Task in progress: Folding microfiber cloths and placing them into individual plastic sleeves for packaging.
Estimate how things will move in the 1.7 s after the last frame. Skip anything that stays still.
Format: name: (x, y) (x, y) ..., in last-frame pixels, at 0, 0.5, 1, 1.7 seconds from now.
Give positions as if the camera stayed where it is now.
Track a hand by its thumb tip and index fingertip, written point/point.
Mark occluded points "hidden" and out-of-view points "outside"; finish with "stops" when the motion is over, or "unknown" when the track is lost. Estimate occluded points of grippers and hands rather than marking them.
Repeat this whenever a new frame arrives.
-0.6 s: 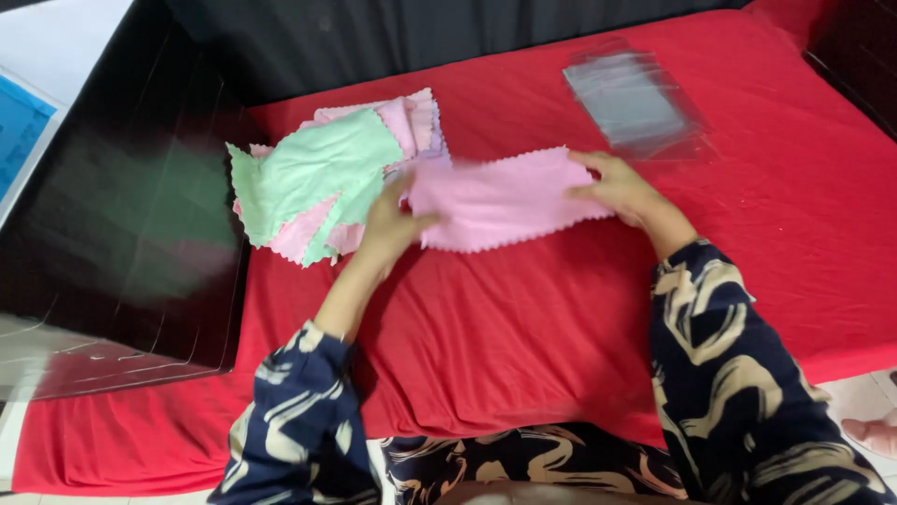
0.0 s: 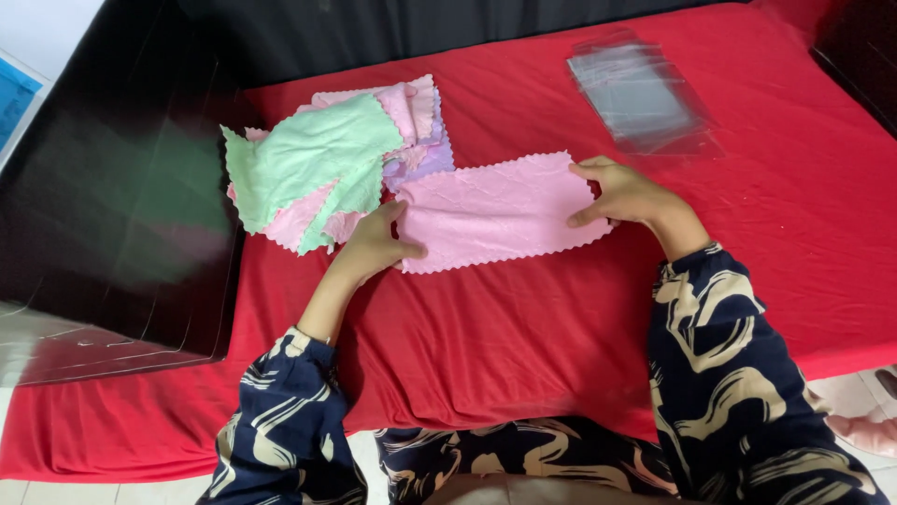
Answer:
left hand: (428, 251)/(400, 206) (404, 192)/(397, 183) (407, 185)/(408, 158) (470, 202)/(461, 176)
right hand: (568, 225)/(570, 168) (555, 168)/(568, 152) (552, 154)/(569, 136) (514, 188)/(524, 158)

